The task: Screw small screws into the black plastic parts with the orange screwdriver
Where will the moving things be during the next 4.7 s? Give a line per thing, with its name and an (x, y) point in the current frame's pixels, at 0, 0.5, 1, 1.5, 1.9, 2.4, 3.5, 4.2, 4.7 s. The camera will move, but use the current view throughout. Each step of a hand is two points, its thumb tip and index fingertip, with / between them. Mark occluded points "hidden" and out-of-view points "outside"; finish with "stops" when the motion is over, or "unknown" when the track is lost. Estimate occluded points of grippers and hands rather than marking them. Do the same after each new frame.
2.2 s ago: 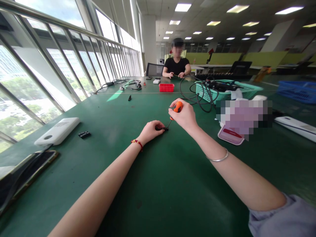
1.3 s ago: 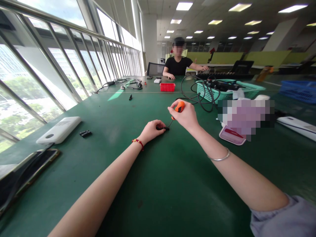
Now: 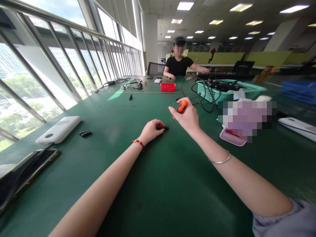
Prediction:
orange screwdriver: (179, 111) (178, 113) (178, 112) (175, 114) (175, 115) (173, 116) (170, 116) (181, 118) (175, 124)
right hand: (171, 109)/(177, 106) (170, 109)/(175, 106) (173, 109)/(178, 112) (171, 111)/(175, 114) (170, 112)/(175, 115) (166, 114)/(171, 108) (163, 116)/(169, 109) (176, 111)/(175, 118) (171, 128)/(170, 126)

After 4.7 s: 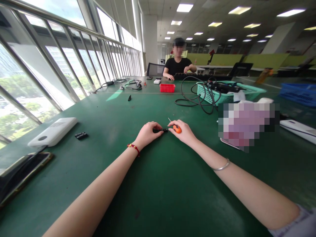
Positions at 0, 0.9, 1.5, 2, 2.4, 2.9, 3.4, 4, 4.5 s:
orange screwdriver: (175, 126) (171, 129) (171, 129) (175, 126) (176, 126) (177, 125) (183, 123) stops
left hand: (162, 132)/(162, 131) (164, 132)/(163, 132) (164, 132)/(164, 132) (164, 130)/(163, 130) (163, 135)/(162, 135) (163, 138)/(163, 136) (159, 138)/(159, 136) (163, 136)/(162, 136) (157, 135)/(157, 137)
right hand: (170, 130)/(169, 128) (168, 133)/(166, 131) (167, 133)/(166, 131) (171, 130)/(169, 127) (172, 130)/(170, 128) (174, 128)/(172, 127) (180, 126)/(177, 125) stops

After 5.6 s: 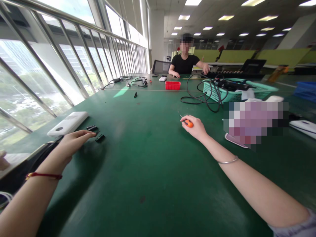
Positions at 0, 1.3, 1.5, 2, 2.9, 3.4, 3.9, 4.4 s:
orange screwdriver: (187, 121) (186, 121) (186, 121) (186, 121) (186, 122) (186, 122) (186, 121) (182, 136)
black plastic part: (100, 138) (100, 138) (99, 138) (99, 137) (100, 138) (101, 139) (117, 137) (168, 138)
left hand: (94, 132)/(95, 135) (97, 135)/(96, 137) (95, 134)/(95, 136) (101, 138)/(97, 138) (99, 139)/(95, 140) (100, 140)/(96, 141) (117, 138)/(119, 137) (169, 140)/(171, 137)
right hand: (184, 124)/(181, 123) (184, 125)/(181, 124) (183, 125)/(181, 124) (183, 125)/(181, 124) (183, 125)/(181, 124) (183, 125)/(180, 124) (181, 123)/(180, 123) (175, 136)/(173, 136)

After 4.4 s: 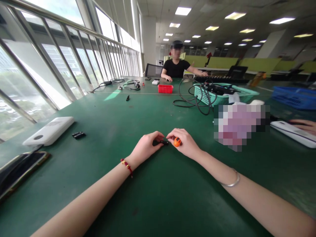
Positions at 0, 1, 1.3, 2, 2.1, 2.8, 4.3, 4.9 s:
orange screwdriver: (176, 140) (171, 137) (169, 136) (175, 140) (175, 140) (175, 141) (187, 128) (181, 122)
right hand: (169, 140)/(167, 141) (166, 141)/(166, 141) (164, 141)/(165, 140) (168, 142)/(168, 142) (169, 142)/(168, 142) (169, 142)/(169, 143) (182, 119)/(186, 128) (176, 122)/(180, 117)

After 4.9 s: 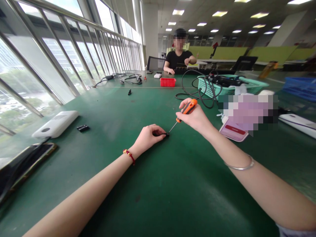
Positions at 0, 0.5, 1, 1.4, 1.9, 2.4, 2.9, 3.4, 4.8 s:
orange screwdriver: (183, 115) (181, 114) (183, 115) (183, 115) (180, 114) (178, 115) stops
right hand: (177, 115)/(182, 109) (172, 108)/(179, 108) (177, 109)/(183, 109) (176, 110)/(182, 110) (175, 113)/(180, 108) (173, 112)/(178, 103) (173, 113)/(177, 101) (172, 114)/(177, 101) (172, 115)/(174, 108)

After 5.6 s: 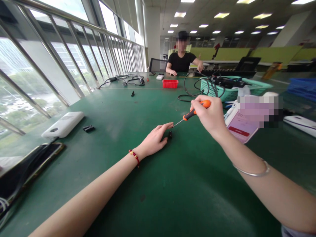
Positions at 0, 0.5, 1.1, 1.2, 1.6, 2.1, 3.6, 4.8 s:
orange screwdriver: (192, 113) (189, 118) (187, 119) (187, 119) (183, 116) (182, 116) (183, 119) (183, 128)
left hand: (165, 139)/(173, 126) (169, 138)/(168, 137) stops
right hand: (192, 103)/(193, 112) (189, 109)/(190, 117) (187, 111)/(188, 117) (186, 110)/(187, 116) (179, 112)/(183, 110) (177, 115)/(182, 109) (177, 116)/(180, 112) (177, 135)/(179, 130)

